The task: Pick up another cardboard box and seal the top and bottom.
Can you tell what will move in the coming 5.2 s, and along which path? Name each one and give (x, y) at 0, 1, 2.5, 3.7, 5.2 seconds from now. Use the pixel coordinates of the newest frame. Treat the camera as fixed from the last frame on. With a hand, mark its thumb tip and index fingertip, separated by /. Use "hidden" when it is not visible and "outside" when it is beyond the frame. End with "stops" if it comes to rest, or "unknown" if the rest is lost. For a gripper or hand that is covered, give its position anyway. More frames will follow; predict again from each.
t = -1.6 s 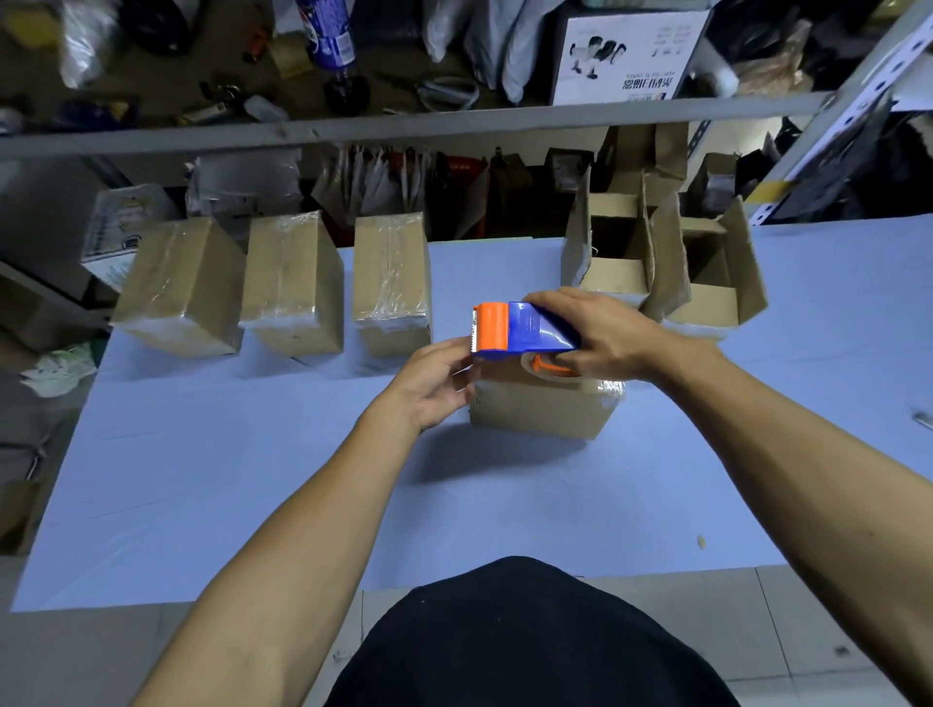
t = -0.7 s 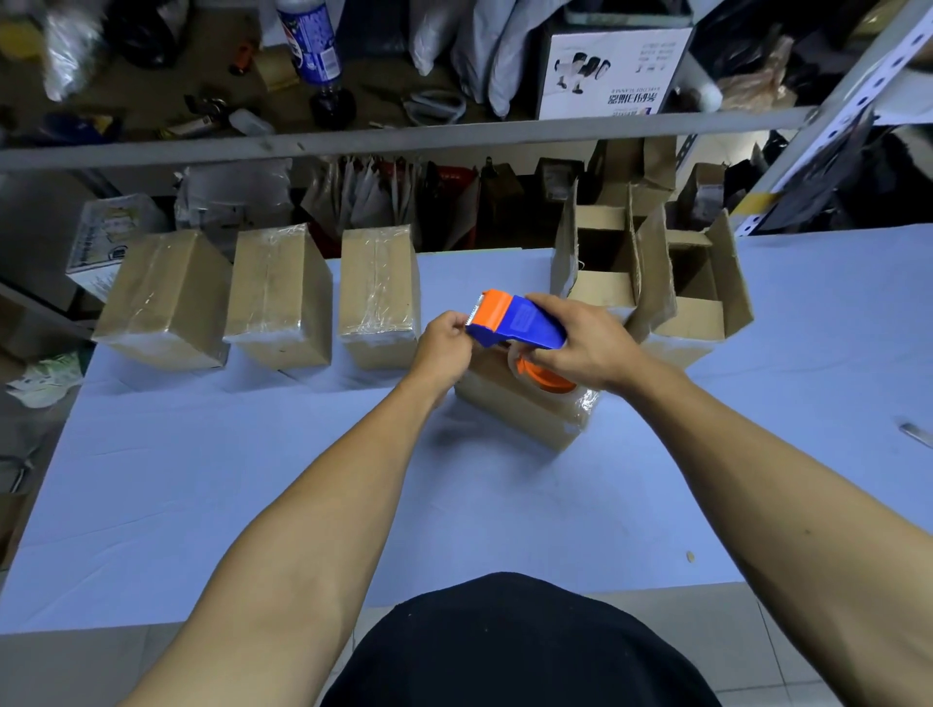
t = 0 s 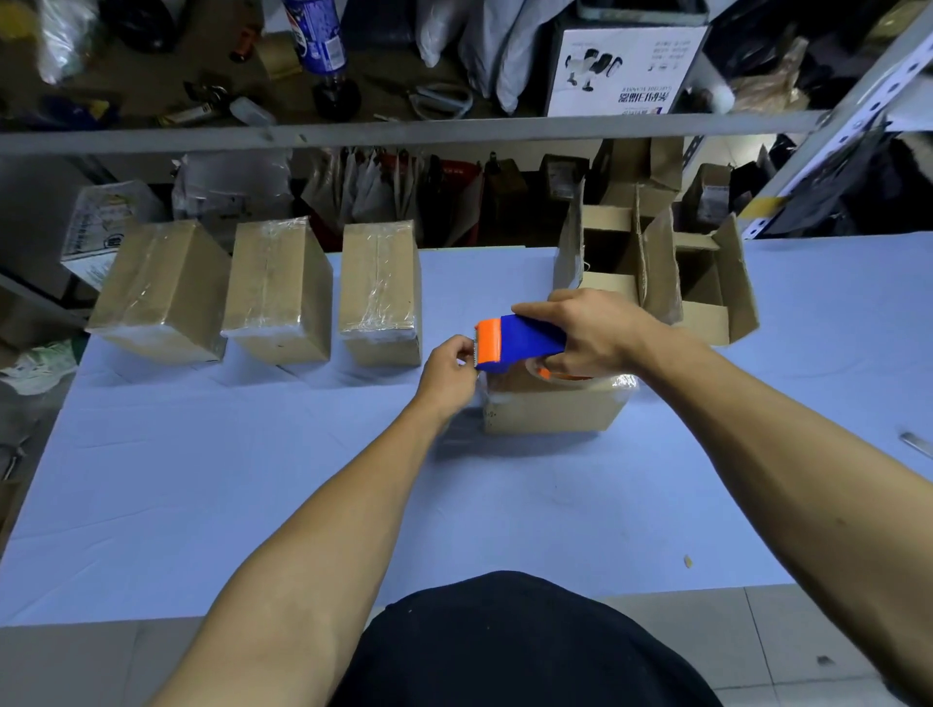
orange and blue tape dispenser: (525, 343) (534, 349) (567, 345) (603, 349) (597, 410)
taped cardboard box: (554, 401) (554, 401) (594, 381) (619, 388) (573, 412)
left hand: (471, 367)/(485, 360) (493, 377)/(496, 361) (506, 353)/(497, 369) (520, 330)/(530, 331) (563, 470)/(566, 383)
right hand: (529, 353)/(513, 303) (544, 362)/(524, 307) (574, 363)/(557, 319) (608, 369)/(613, 312) (605, 432)/(610, 366)

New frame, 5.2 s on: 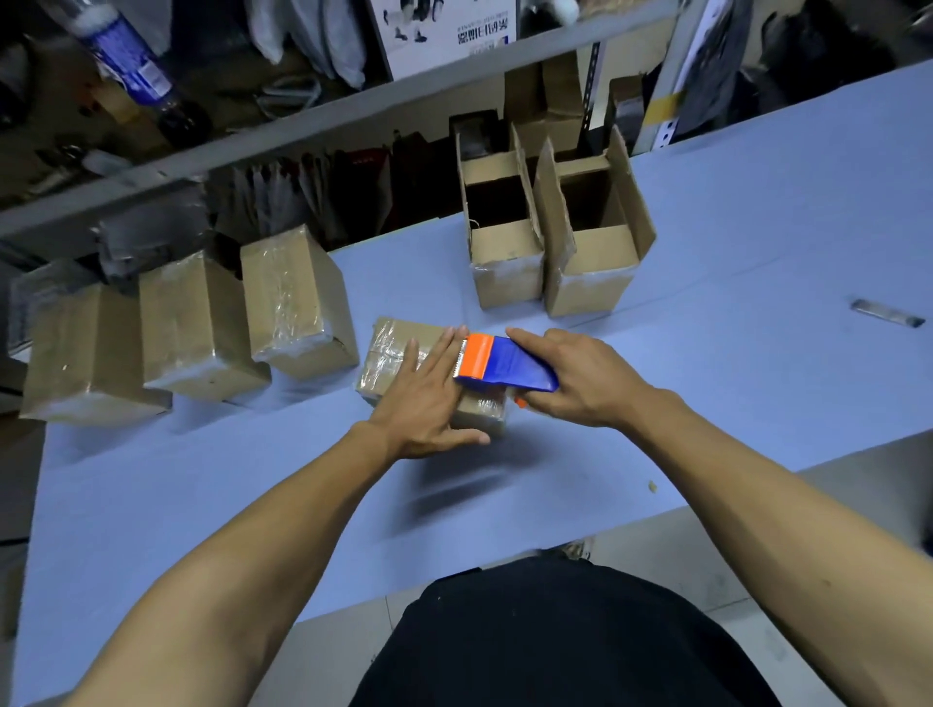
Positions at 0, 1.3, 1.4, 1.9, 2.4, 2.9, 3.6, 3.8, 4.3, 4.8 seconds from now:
orange and blue tape dispenser: (504, 364) (565, 382) (568, 380) (588, 383) (555, 377) (565, 326) (528, 314) (524, 314) (556, 346) (564, 343)
taped cardboard box: (430, 378) (451, 378) (452, 378) (461, 380) (453, 385) (520, 443) stops
left hand: (491, 431)/(479, 345) (502, 357)/(487, 324) (502, 356)/(488, 323) (506, 357)/(490, 327) (505, 358)/(487, 335) (486, 362)/(448, 390) (484, 299)/(491, 311) (482, 311)/(486, 315) (435, 343)/(439, 349) (444, 353)/(451, 360)
right hand: (516, 384)/(508, 318) (546, 408)/(549, 341) (548, 402)/(547, 336) (559, 396)/(556, 333) (533, 391)/(549, 359) (564, 354)/(566, 313) (532, 344)/(531, 288) (537, 342)/(528, 282) (566, 362)/(544, 312) (572, 359)/(548, 305)

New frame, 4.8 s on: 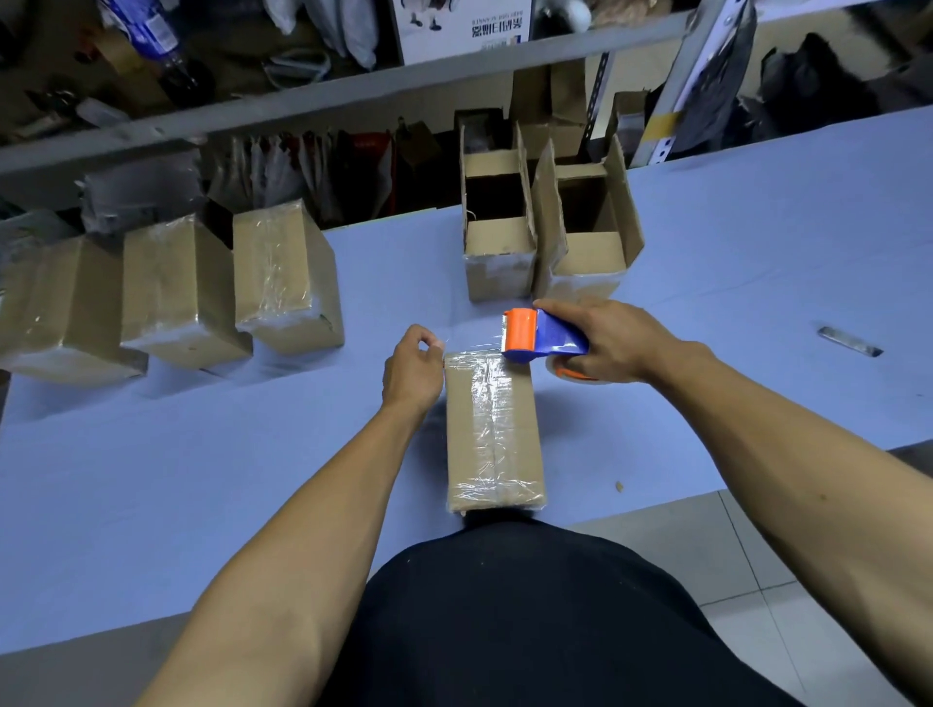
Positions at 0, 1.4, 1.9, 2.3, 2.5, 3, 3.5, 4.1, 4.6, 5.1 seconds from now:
orange and blue tape dispenser: (548, 337) (579, 373) (589, 379) (565, 366) (583, 370) (573, 384) stops
taped cardboard box: (494, 431) (492, 437) (505, 437) (499, 441) (499, 441) (489, 442) (465, 447) (396, 343) (402, 348) (419, 375)
left hand: (430, 340)/(437, 347) (526, 421)/(511, 342) (536, 422)/(520, 348) (538, 410)/(507, 346) (479, 377)/(454, 337) (473, 358)/(469, 353) (435, 354)/(432, 368) (395, 329)/(384, 309) (379, 312)/(384, 305) (361, 278)/(390, 311)
right hand: (554, 355)/(536, 301) (575, 399)/(579, 333) (581, 391)/(572, 339) (562, 389)/(572, 335) (570, 407)/(561, 353) (552, 375)/(540, 391) (500, 347)/(505, 367) (414, 325)/(436, 309) (452, 305)/(445, 299) (422, 324)/(439, 284)

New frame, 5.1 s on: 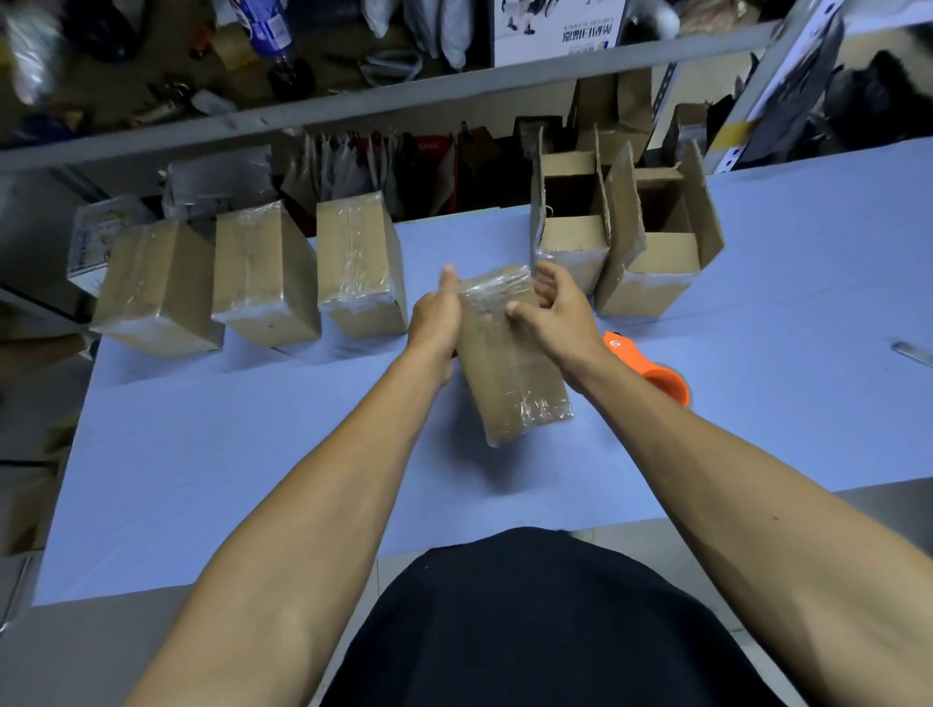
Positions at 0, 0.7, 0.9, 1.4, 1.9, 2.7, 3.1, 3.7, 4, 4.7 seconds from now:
orange and blue tape dispenser: (647, 372) (647, 372) (647, 372) (647, 372) (637, 373) (549, 279) (535, 262) (531, 261) (531, 256) (578, 295)
taped cardboard box: (510, 354) (522, 355) (511, 356) (508, 389) (505, 385) (513, 395) stops
left hand: (454, 262)/(471, 297) (461, 343)/(438, 366) (468, 359)/(429, 325) (508, 385)/(474, 372) (497, 357)/(473, 322) (470, 271)/(477, 287) (486, 255)/(489, 261) (481, 250)/(489, 266) (478, 255)/(487, 264) (422, 294)/(422, 300)
right hand: (507, 309)/(521, 273) (562, 336)/(595, 326) (565, 337)/(599, 316) (532, 335)/(557, 328) (605, 399)/(626, 360) (561, 314)/(567, 266) (535, 301)/(549, 248) (530, 298)/(540, 240) (531, 295)/(541, 238) (580, 319)/(569, 264)

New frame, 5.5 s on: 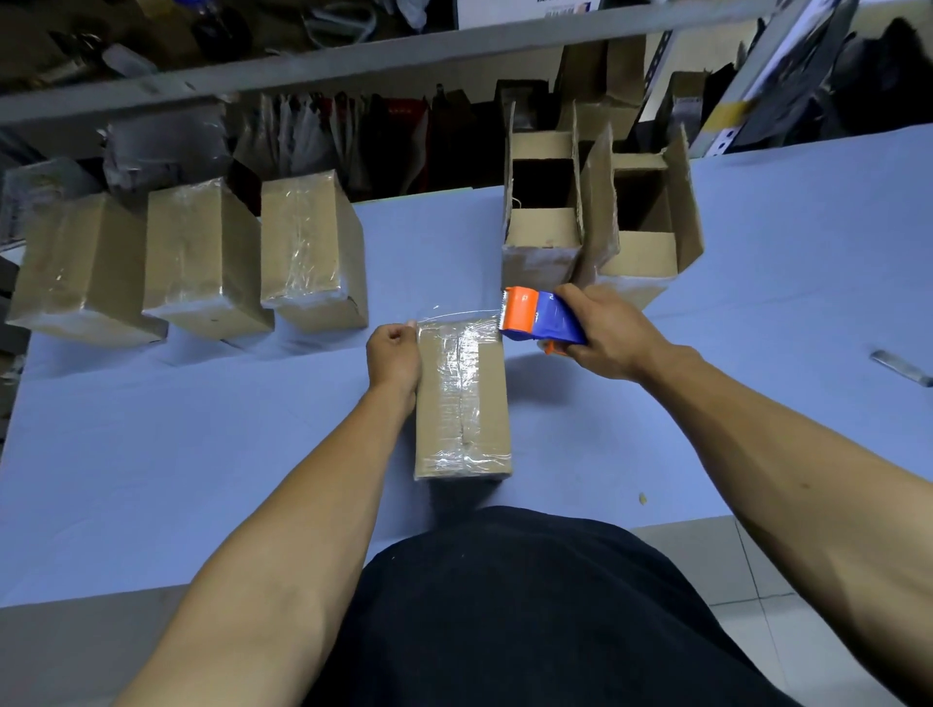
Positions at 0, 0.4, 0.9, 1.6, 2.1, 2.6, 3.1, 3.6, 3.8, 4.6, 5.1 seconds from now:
orange and blue tape dispenser: (544, 318) (531, 335) (542, 360) (522, 367) (541, 364) (550, 376) stops
taped cardboard box: (462, 398) (443, 408) (430, 414) (424, 412) (429, 408) (430, 418) (419, 415) (403, 334) (402, 337) (430, 396) (424, 364)
left hand: (411, 320)/(417, 333) (409, 316)/(384, 304) (472, 373)/(473, 316) (482, 370)/(474, 313) (428, 346)/(390, 312) (393, 351)/(392, 344) (372, 327)/(369, 341) (413, 345)/(381, 325) (387, 340)/(376, 323) (428, 373)/(412, 350) (423, 362)/(384, 332)
right hand: (546, 349)/(554, 305) (530, 367)/(544, 325) (548, 389)/(560, 361) (538, 374)/(545, 365) (535, 380)/(532, 354) (460, 341)/(458, 339) (452, 310)/(459, 332) (430, 343)/(448, 329) (440, 339)/(440, 325) (446, 361)/(451, 356) (437, 357)/(464, 326)

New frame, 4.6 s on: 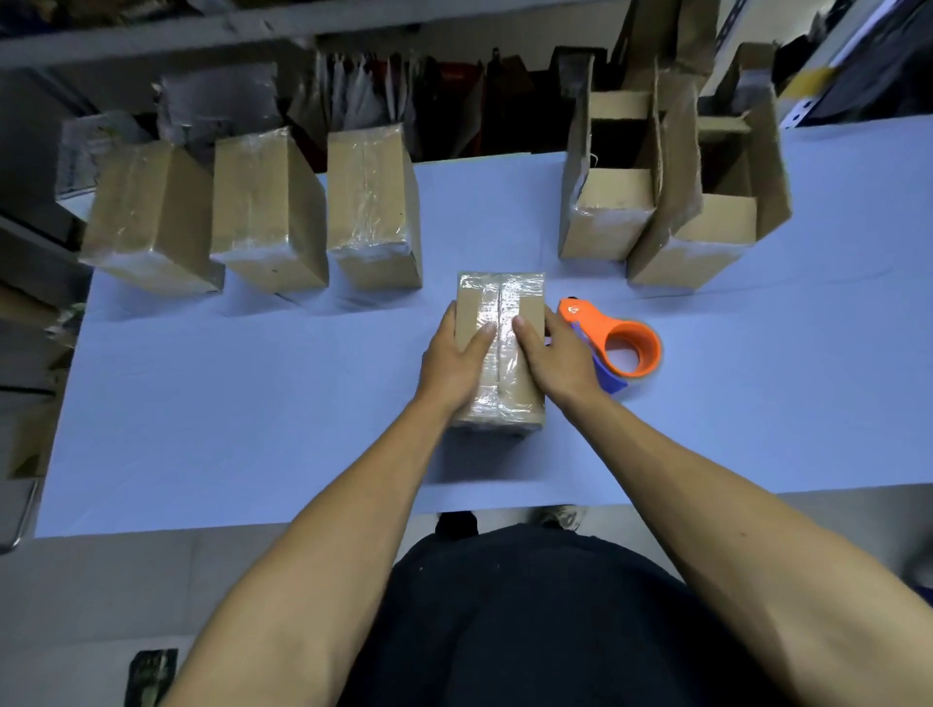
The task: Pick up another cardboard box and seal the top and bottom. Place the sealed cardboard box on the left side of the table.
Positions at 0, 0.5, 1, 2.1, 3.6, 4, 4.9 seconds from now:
orange and blue tape dispenser: (611, 343) (611, 343) (611, 343) (611, 343) (611, 343) (589, 336) (641, 367)
taped cardboard box: (500, 350) (493, 319) (479, 190) (474, 178) stops
open cardboard box: (611, 169) (611, 169) (611, 169) (611, 169) (605, 176) (571, 204) (569, 269)
left hand: (500, 326)/(477, 307) (490, 318)/(449, 288) (476, 191)/(435, 173) (620, 165)/(609, 118) (559, 209)/(576, 162) (535, 253)/(542, 194) (537, 311)/(534, 264)
right hand: (515, 317)/(516, 314) (506, 313)/(529, 286) (496, 185)/(521, 169) (660, 178)/(660, 139) (665, 193)/(659, 175) (585, 364)/(617, 284) (662, 392)/(647, 353)

